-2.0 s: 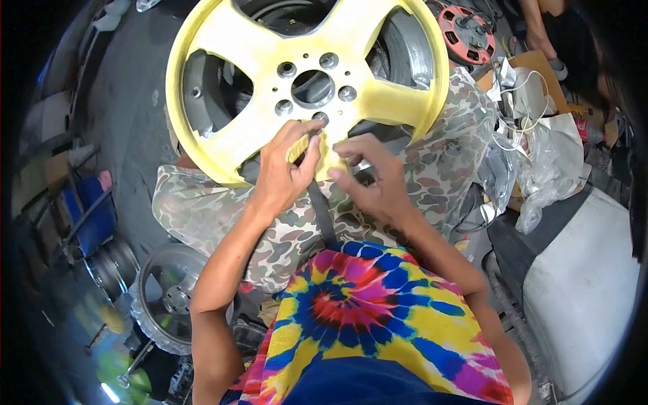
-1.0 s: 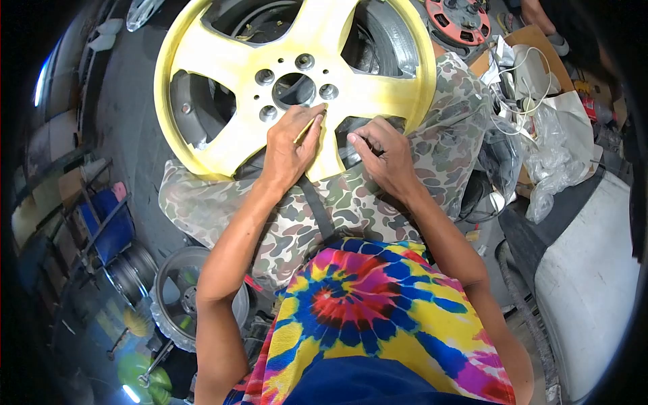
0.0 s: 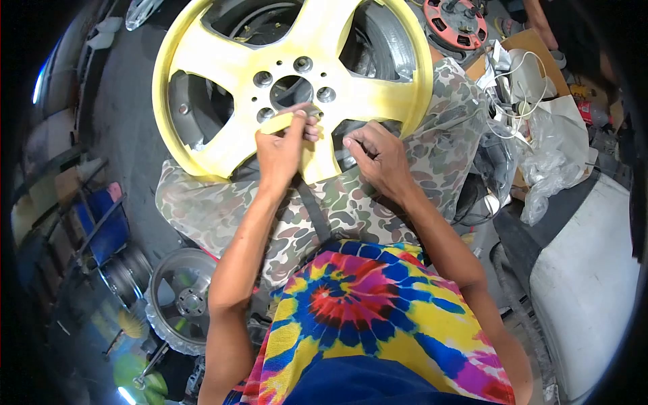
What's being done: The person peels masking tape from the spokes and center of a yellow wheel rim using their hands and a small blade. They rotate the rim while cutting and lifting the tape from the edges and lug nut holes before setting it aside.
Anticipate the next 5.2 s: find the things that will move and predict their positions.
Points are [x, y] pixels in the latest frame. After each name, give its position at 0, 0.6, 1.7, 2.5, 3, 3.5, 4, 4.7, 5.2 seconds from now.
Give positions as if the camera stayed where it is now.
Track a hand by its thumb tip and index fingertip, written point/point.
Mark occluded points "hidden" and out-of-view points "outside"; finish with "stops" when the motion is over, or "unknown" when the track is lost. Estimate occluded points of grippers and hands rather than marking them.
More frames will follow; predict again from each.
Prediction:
yellow masked wheel rim: [292, 89] [285, 93] [268, 95] [256, 97] [289, 91] [273, 71] [257, 56] [262, 68] [259, 61]
yellow utility knife: [283, 120] [223, 141] [285, 166] [322, 146] [442, 35] [431, 64] [344, 11] outside outside
left hand: [303, 112]/[310, 107] [239, 126]/[248, 118] [291, 164]/[284, 129] [265, 165]/[256, 142] [180, 129]/[194, 141] [155, 61]/[158, 71] [161, 38]/[161, 51] [162, 40]/[163, 52] [157, 40]/[159, 58]
right hand: [350, 145]/[354, 141] [321, 150]/[330, 149] [301, 154]/[303, 155] [310, 128]/[304, 142] [425, 25]/[435, 35] [406, 56]/[425, 74] [401, 24]/[430, 38] outside outside/[170, 1]

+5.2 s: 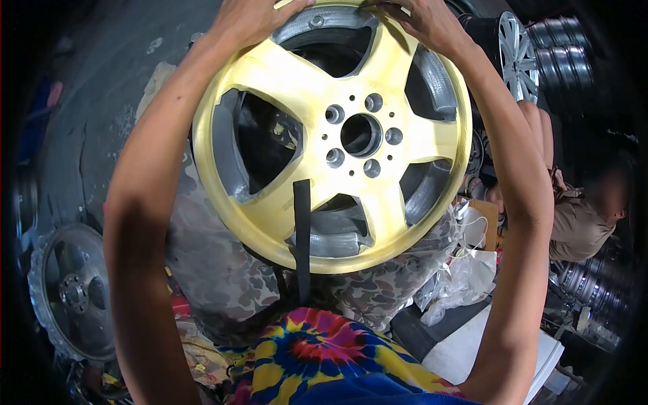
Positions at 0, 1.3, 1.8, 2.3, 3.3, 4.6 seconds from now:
yellow utility knife: [393, 7] [404, 18] [410, 13] [407, 18] [406, 17] [415, 27]
right hand: [383, 11]/[377, 2] [392, 17]/[390, 11] [404, 12]/[405, 4] [397, 17]/[399, 12] [398, 17]/[407, 13] [410, 25]/[405, 18]

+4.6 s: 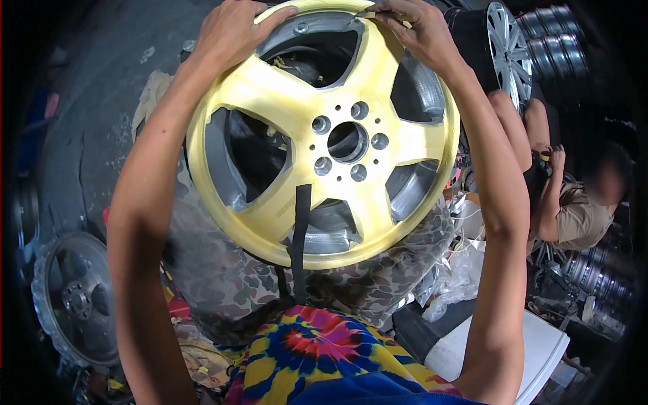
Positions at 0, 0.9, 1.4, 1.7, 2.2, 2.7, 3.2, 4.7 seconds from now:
yellow masked wheel rim: [343, 140] [354, 163] [351, 163] [351, 164] [349, 165] [352, 166] [354, 159] [354, 159]
yellow utility knife: [392, 19] [432, 68] [419, 52] [411, 48] [410, 55] [425, 64] [421, 69] [387, 72]
left hand: [289, 13]/[259, 27] [310, 38]/[270, 47] [308, 40]/[270, 49] [309, 40]/[272, 48] [308, 42]/[273, 50] [305, 39]/[272, 38] [365, 70]/[359, 57] [363, 88]/[388, 71]
right hand: [386, 18]/[381, 11] [422, 64]/[421, 51] [413, 57]/[409, 39] [409, 54]/[404, 42] [405, 58]/[405, 44] [416, 60]/[413, 48] [411, 66]/[410, 54] [375, 84]/[396, 64]

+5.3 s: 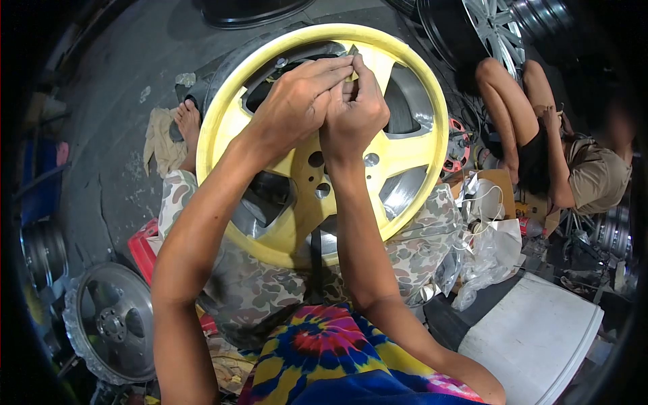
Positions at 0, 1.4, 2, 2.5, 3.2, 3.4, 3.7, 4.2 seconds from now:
yellow utility knife: [353, 67] [352, 64] [349, 64] [346, 61] [389, 63] [381, 51] stops
left hand: [330, 88]/[349, 66] [330, 87]/[351, 67] [326, 87]/[349, 70] [319, 88]/[345, 69] [321, 86]/[341, 65] [321, 83]/[334, 66] [321, 83]/[334, 64] [318, 79]/[339, 45]
right hand: [342, 80]/[358, 58] [342, 82]/[357, 56] [342, 78]/[354, 55] [343, 77]/[352, 56] [392, 61]/[393, 53] [365, 48]/[366, 40] stops

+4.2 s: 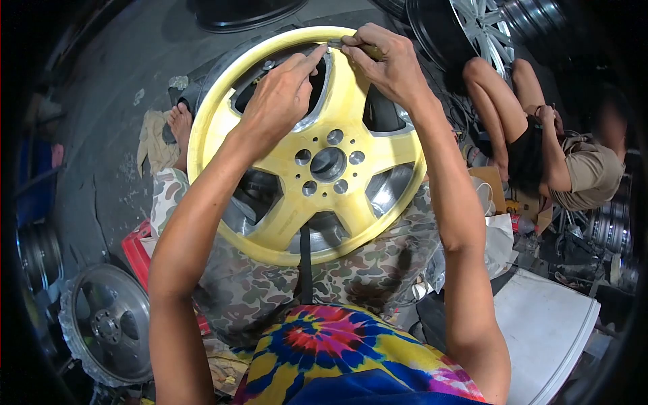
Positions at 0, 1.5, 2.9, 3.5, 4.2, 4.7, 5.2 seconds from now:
yellow utility knife: [367, 49] [385, 67] [351, 103] [350, 111] [354, 106] [367, 128] [365, 154]
strip of yellow masking tape: hidden [330, 73] [326, 85] [322, 87] [307, 96] hidden hidden
left hand: [304, 79]/[324, 46] [323, 65]/[324, 44] [317, 71]/[311, 66] [310, 70]/[304, 65] [286, 75]/[287, 63] [315, 95]/[323, 62] [298, 79]/[319, 65]
right hand: [348, 49]/[352, 41] [383, 70]/[382, 57] [351, 110]/[349, 94] [349, 118]/[350, 99] [352, 113]/[352, 96] [363, 135]/[366, 120] [365, 157]/[368, 153]

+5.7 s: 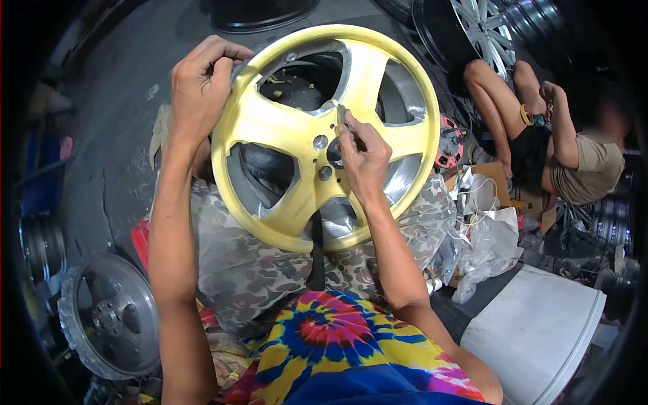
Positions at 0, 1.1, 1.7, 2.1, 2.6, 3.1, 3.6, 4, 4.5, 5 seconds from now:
yellow masked wheel rim: [336, 148] [335, 148] [338, 147] [338, 147] [338, 147] [338, 147] [338, 147] [341, 146] [324, 109] hidden
yellow utility knife: [345, 123] [345, 122] [339, 129] [327, 116] [320, 118] [341, 121] [397, 142] [433, 192] hidden hidden
left hand: [223, 59]/[243, 54] [235, 71]/[252, 64] [283, 98]/[298, 94] [293, 117]/[304, 112] [293, 115]/[298, 113] [301, 116]/[312, 109] [318, 114]/[340, 89] [326, 34]/[305, 20] [299, 11]/[272, 16] unknown
right hand: [341, 129]/[346, 115] [341, 130]/[346, 115] [334, 137]/[340, 121] [321, 121]/[327, 110] [317, 123]/[322, 110] [340, 127]/[345, 112] [403, 133]/[402, 129] [436, 192]/[429, 190] [405, 222]/[382, 224] unknown

